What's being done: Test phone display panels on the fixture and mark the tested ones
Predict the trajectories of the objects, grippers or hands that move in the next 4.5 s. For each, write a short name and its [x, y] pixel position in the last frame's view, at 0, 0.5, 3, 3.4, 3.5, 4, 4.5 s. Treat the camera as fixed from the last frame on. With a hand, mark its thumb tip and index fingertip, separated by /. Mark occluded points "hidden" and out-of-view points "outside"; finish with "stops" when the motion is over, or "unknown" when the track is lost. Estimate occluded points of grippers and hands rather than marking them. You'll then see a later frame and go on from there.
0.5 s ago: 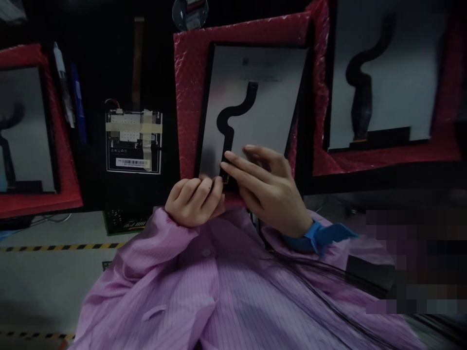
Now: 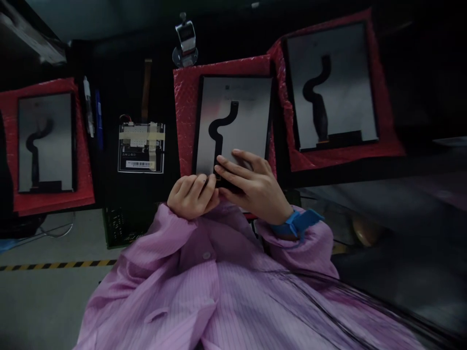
display panel: [232, 131] [229, 133] [218, 129] stops
black curved flex cable: [215, 127] [212, 128] hidden hidden hidden [201, 133] [199, 128]
orange ribbon cable: [146, 89] [146, 89] [146, 89] [144, 85] [143, 83] [139, 77] [127, 63]
left hand: [216, 189]/[216, 177] [215, 194]/[219, 181] [187, 159]/[181, 142] [159, 112]/[144, 89] [148, 117]/[147, 88] [150, 91]/[133, 70] [129, 56]/[142, 77]

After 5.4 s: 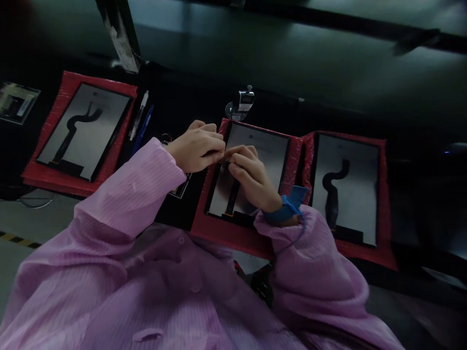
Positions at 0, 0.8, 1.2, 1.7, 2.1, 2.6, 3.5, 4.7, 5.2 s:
black curved flex cable: [234, 187] [234, 187] [235, 187] [235, 188] [235, 188] [247, 176] stops
blue marker pen: [143, 128] [143, 128] [143, 128] [143, 128] [143, 128] [143, 128] [143, 128] hidden [286, 239]
left hand: [222, 155]/[214, 163] [223, 158]/[215, 165] [223, 157]/[216, 165] [227, 161]/[216, 165] [224, 163]/[215, 166] [183, 180]/[181, 169] [188, 198]/[184, 175] unknown
right hand: [228, 164]/[229, 175] [227, 162]/[229, 174] [227, 163]/[230, 175] [227, 163]/[228, 174] [221, 169]/[220, 173] [262, 146]/[230, 151] [289, 185]/[281, 179] [317, 180]/[302, 175] [295, 227]/[267, 245]

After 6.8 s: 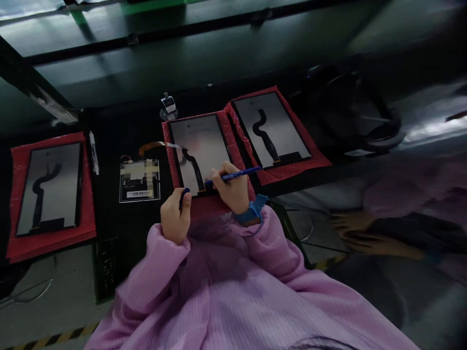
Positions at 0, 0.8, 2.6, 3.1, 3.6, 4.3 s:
blue marker pen: [235, 175] [324, 133] [242, 237] [89, 182] [87, 197] [88, 196]
right hand: [212, 169]/[222, 182] [290, 127]/[302, 141] [204, 236]/[187, 235] unknown

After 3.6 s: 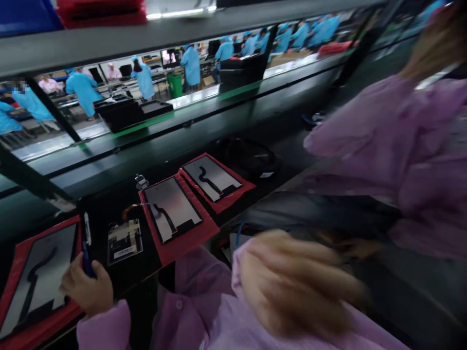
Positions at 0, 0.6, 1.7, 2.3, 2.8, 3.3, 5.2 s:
display panel: [171, 207] [170, 205] [158, 207] [153, 209] [149, 209] hidden [138, 222]
left hand: [100, 255]/[88, 248] [167, 238]/[163, 229] [178, 249]/[172, 236] [150, 252]/[145, 242] stops

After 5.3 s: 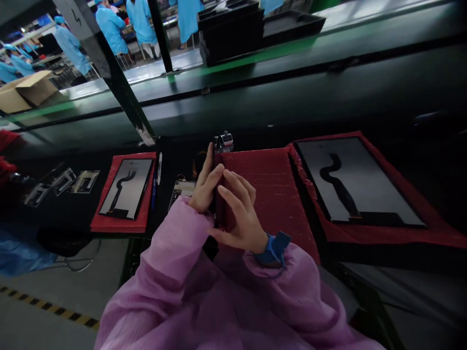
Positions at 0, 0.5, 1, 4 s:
display panel: [218, 190] [221, 185] [225, 189] [208, 177]
left hand: [221, 161]/[222, 142] [198, 217]/[197, 205] [207, 219]/[203, 200] [196, 163]/[201, 144]
right hand: [208, 226]/[217, 186] [212, 220]/[216, 189] [213, 217]/[218, 183] [228, 185]/[229, 169]

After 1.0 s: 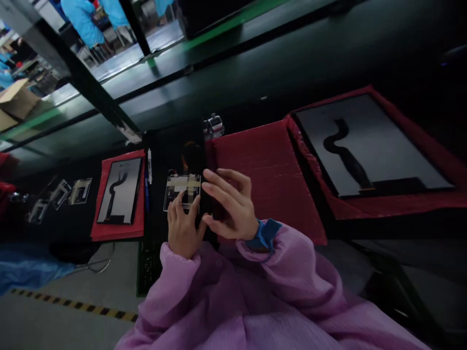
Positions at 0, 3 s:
display panel: [210, 187] [196, 172]
left hand: [204, 214]/[197, 195] [180, 160]/[184, 137]
right hand: [203, 218]/[200, 183] [218, 178]/[219, 159]

